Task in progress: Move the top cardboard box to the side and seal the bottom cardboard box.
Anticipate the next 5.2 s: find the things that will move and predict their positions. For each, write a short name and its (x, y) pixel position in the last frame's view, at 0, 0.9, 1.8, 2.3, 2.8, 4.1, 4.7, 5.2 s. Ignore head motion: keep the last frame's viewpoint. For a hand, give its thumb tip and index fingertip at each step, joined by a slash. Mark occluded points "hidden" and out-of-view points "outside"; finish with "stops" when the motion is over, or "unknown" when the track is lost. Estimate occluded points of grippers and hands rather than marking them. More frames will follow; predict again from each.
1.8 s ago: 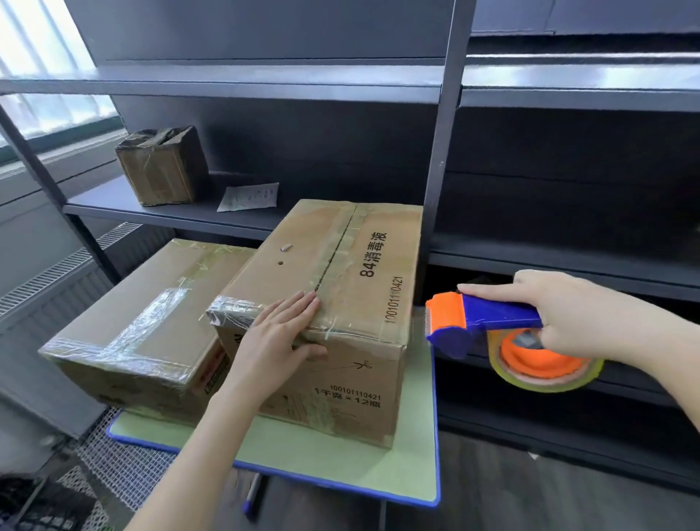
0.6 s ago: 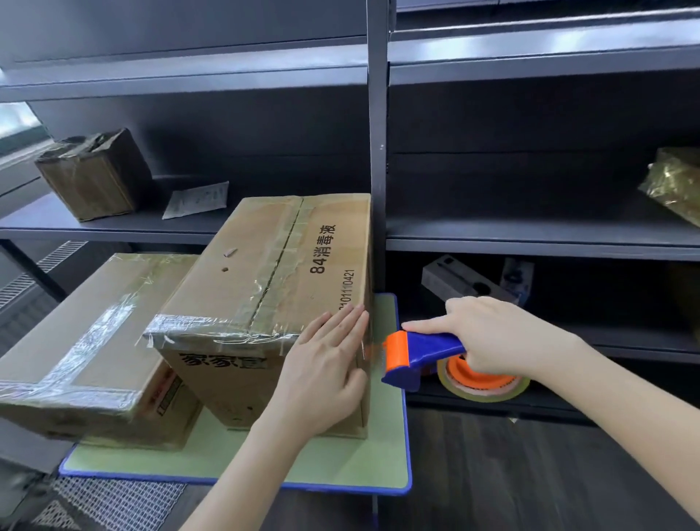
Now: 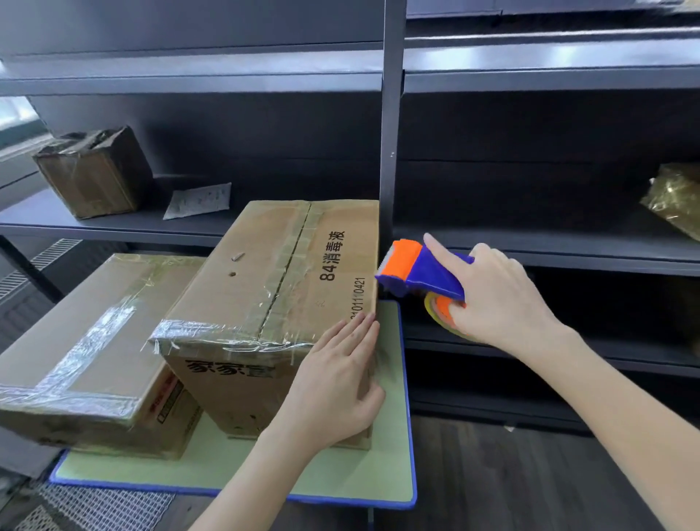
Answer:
blue and orange tape dispenser: (437, 285) (341, 262) stops
left hand: (376, 381)/(380, 328) (245, 351)/(261, 325) (152, 336)/(136, 361) (155, 345)/(144, 362) (169, 343)/(158, 352) (194, 336)/(198, 307) (237, 344)/(256, 312) (260, 344)/(271, 316)
right hand: (430, 291)/(427, 223) (356, 324)/(349, 295) (360, 349)/(377, 395) (363, 366)/(356, 384) (361, 362)/(369, 371) (334, 347)/(346, 333) (324, 349)/(318, 315) (291, 348)/(287, 322)

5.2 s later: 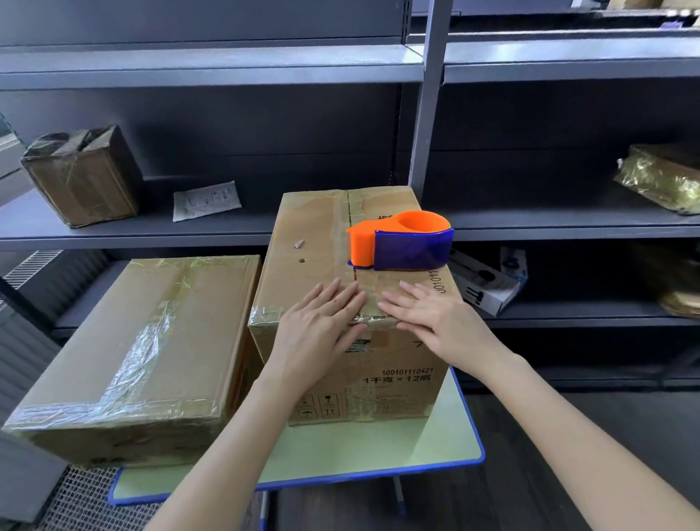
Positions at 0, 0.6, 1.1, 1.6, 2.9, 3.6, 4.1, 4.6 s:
large cardboard box with Chinese print: (354, 303) (356, 304) (381, 314) (391, 320) (403, 338) (388, 331) (378, 315) (384, 310)
blue and orange tape dispenser: (400, 242) (400, 242) (400, 242) (400, 242) (400, 242) (400, 242) (400, 242) (328, 221)
left hand: (364, 322)/(359, 297) (298, 291)/(294, 265) (359, 356)/(357, 336) (323, 283)/(318, 265) (393, 319)/(358, 312) (415, 324)/(385, 320) (390, 265)/(370, 256) (337, 219)/(326, 224)
right hand: (395, 321)/(379, 300) (339, 344)/(339, 298) (407, 318)/(399, 314) (370, 389)/(367, 326) (486, 283)/(462, 261) (449, 303)/(411, 275) (433, 263)/(417, 254) (417, 269)/(403, 265)

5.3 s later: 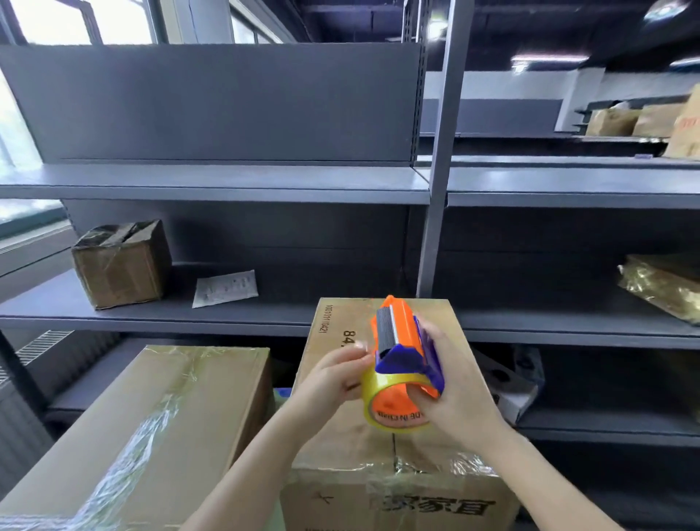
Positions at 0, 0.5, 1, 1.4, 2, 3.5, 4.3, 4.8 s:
blue and orange tape dispenser: (400, 367) (330, 437) outside hidden outside outside outside outside
left hand: (383, 362)/(393, 363) (339, 359)/(342, 395) (337, 383)/(336, 409) (304, 425)/(299, 456) (226, 449)/(227, 469) (274, 449)/(271, 478) (399, 472)/(379, 445) (367, 477)/(357, 435)
right hand: (396, 385)/(400, 316) (377, 420)/(398, 344) (393, 460)/(398, 369) (395, 469)/(373, 372) (465, 447)/(424, 370) (448, 432)/(395, 371) (471, 439)/(436, 393) (484, 437)/(439, 395)

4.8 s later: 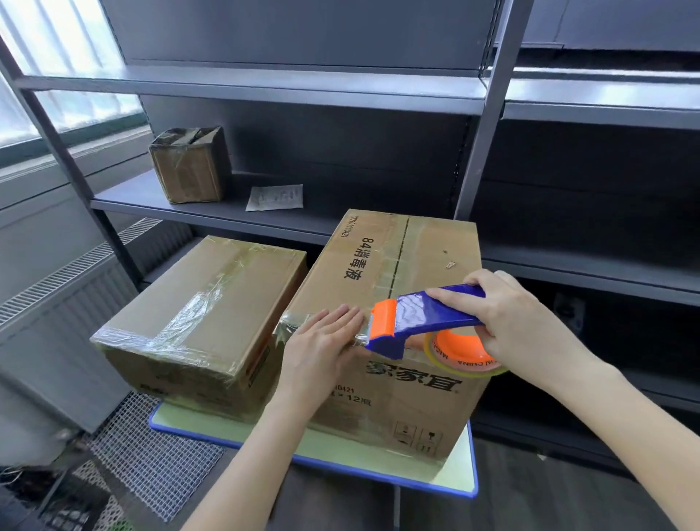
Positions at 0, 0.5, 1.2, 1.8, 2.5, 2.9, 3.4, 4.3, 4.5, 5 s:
blue and orange tape dispenser: (435, 328) (529, 330) (559, 349) (504, 355) (511, 366) (504, 365) (475, 259) (394, 279) (402, 278) (402, 278)
left hand: (361, 347)/(360, 316) (361, 350)/(360, 313) (470, 372)/(459, 310) (423, 365)/(428, 329) (434, 369)/(435, 332) (451, 355)/(438, 334) (458, 371)/(436, 347) (334, 329)/(346, 317) (334, 330)/(345, 316) (259, 318)/(236, 327)
right hand: (470, 333)/(434, 289) (570, 327)/(536, 284) (611, 352)/(578, 306) (572, 360)/(530, 315) (570, 354)/(519, 323) (550, 343)/(503, 317) (487, 275)/(515, 234) (358, 312)/(364, 310) (355, 323)/(357, 315) (442, 359)/(472, 354)

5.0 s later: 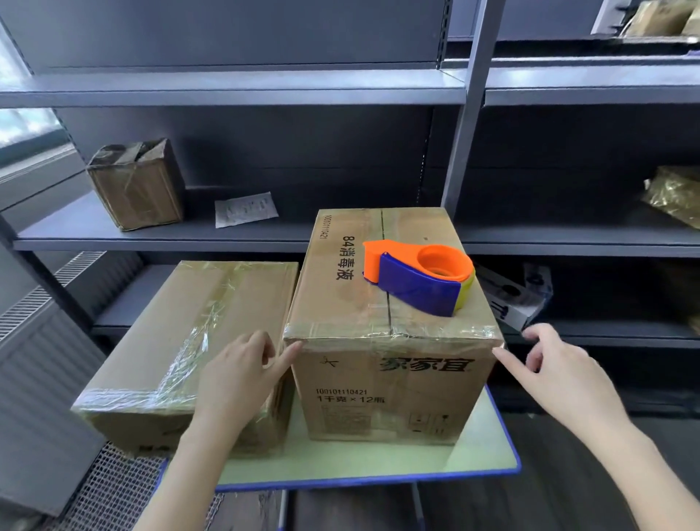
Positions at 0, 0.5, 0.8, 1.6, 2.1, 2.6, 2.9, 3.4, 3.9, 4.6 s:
left hand: (299, 343)/(268, 358) (290, 338)/(294, 366) (298, 338)/(300, 367) (299, 344)/(323, 311) (317, 341)/(321, 311) (364, 330)/(361, 315) (414, 327)/(406, 313) (438, 329)/(444, 319) (448, 328)/(450, 317) (487, 328)/(474, 315)
right hand: (496, 347)/(519, 336) (493, 345)/(491, 371) (503, 338)/(499, 358) (484, 348)/(465, 325) (498, 340)/(474, 320) (469, 332)/(453, 309) (459, 329)/(443, 315) (463, 329)/(446, 310) (468, 335)/(450, 308) (493, 337)/(474, 302)

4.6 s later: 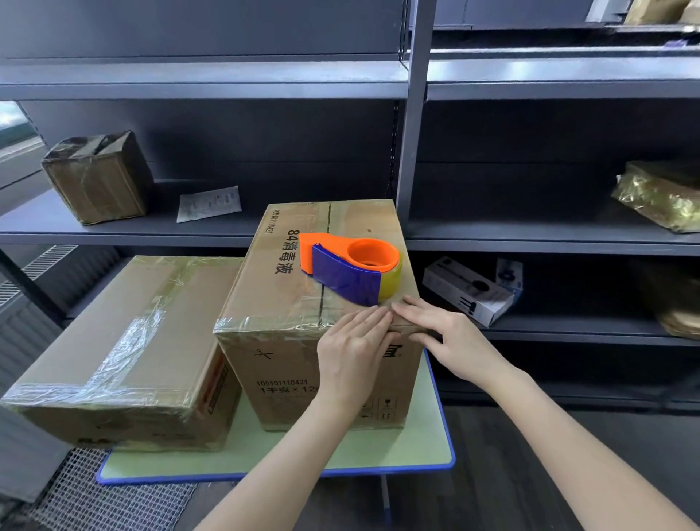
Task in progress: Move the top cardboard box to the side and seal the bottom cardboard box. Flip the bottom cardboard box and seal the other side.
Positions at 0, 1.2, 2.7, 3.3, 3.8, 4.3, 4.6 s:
large cardboard box with Chinese print: (325, 311) (325, 311) (325, 311) (325, 311) (330, 312) (336, 313) (350, 317)
blue and orange tape dispenser: (350, 267) (350, 267) (109, 308) (114, 348) (117, 355) stops
left hand: (398, 328)/(390, 315) (336, 327)/(325, 316) (104, 320)/(106, 324) (139, 334)/(137, 336) (247, 343)/(236, 296) (321, 301)/(310, 252) (400, 345)/(401, 298)
right hand: (410, 336)/(391, 301) (388, 324)/(389, 320) (132, 337)/(112, 324) (149, 323)/(143, 311) (240, 336)/(248, 287) (328, 297)/(342, 254) (401, 362)/(418, 282)

